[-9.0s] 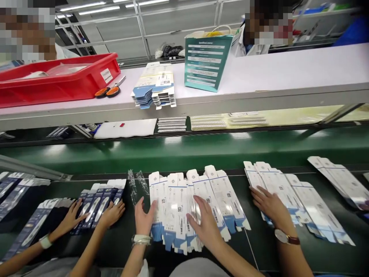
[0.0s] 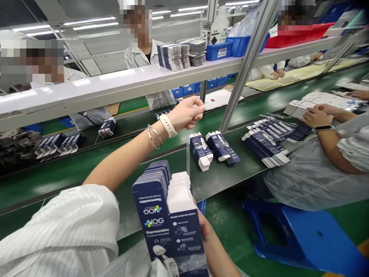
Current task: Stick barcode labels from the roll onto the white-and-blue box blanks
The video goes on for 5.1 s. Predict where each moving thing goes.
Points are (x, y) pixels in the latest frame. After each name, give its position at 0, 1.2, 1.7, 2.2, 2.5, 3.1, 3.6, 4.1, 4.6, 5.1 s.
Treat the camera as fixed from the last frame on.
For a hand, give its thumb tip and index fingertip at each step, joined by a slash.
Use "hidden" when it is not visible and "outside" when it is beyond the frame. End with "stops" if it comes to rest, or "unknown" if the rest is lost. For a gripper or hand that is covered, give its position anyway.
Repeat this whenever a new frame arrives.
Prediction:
stack of navy box blanks: hidden (153, 213) (166, 201) (151, 192) (145, 192) (148, 191) (139, 174) (141, 173) stops
clear plastic wrapping strip: (189, 154) hidden hidden (97, 195) (97, 195) (168, 183) (206, 198) (293, 182) (248, 198) (240, 205)

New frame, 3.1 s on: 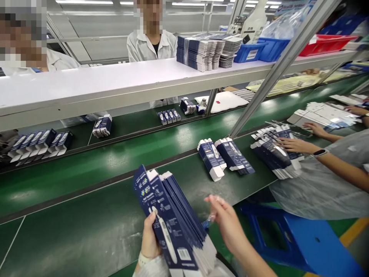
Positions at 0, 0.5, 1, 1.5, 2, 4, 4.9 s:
stack of navy box blanks: (173, 223) (149, 189) (151, 187) (154, 188) (154, 188) (154, 188) (157, 199)
clear plastic wrapping strip: (209, 221) (249, 235) outside (306, 240) (278, 236) hidden hidden
left hand: (160, 210)/(164, 208) (146, 184)/(148, 183) (151, 181)/(137, 181) (289, 254)/(271, 229) (281, 222)/(278, 234) (139, 189)/(142, 191) unknown
right hand: (213, 197)/(207, 202) (286, 209)/(283, 211) outside/(365, 224) (312, 225)/(296, 209) (265, 236)/(256, 237) (174, 182)/(172, 183) (154, 194)/(154, 196)

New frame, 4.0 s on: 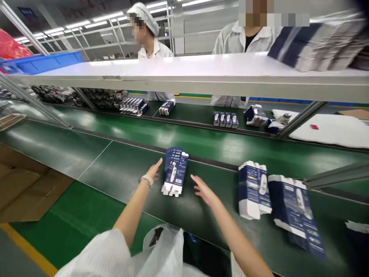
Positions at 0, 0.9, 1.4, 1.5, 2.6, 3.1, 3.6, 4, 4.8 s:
stack of navy box blanks: (175, 172) (173, 183) (174, 181) (178, 179) (163, 170) stops
navy thermometer box: hidden hidden hidden hidden hidden hidden (223, 187) (227, 173) (217, 179)
right hand: (193, 179)/(191, 180) (172, 177)/(172, 179) (184, 183)/(182, 177) (187, 191)/(179, 183) unknown

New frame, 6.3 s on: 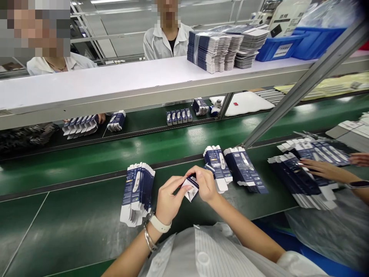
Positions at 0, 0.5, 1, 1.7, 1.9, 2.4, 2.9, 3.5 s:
navy thermometer box: (191, 187) (186, 187) (180, 180) (177, 189) stops
navy thermometer box: hidden hidden hidden (155, 175) (174, 180) (181, 173) (186, 179) (186, 183)
left hand: (189, 186)/(191, 179) (189, 195)/(182, 173) (174, 194)/(172, 196) (155, 187)/(140, 174) (174, 197)/(161, 176) (177, 187)/(168, 172) (174, 189)/(175, 173) (181, 184)/(183, 174)
right hand: (197, 172)/(186, 178) (193, 169)/(184, 172) (194, 175)/(191, 176) (175, 185)/(174, 174) (165, 191)/(163, 174) (180, 175)/(179, 162) (186, 178)/(182, 170) (189, 181)/(189, 163)

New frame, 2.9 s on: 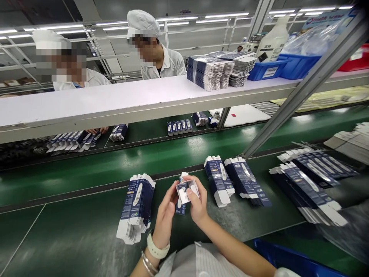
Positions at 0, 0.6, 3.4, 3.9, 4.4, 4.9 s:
navy thermometer box: (187, 191) (187, 194) (188, 206) stops
navy thermometer box: hidden hidden hidden hidden (160, 184) (182, 190)
left hand: (176, 200)/(177, 183) (183, 195)/(185, 185) (126, 220)/(124, 215) unknown
right hand: (188, 189)/(184, 180) (191, 192)/(191, 174) unknown

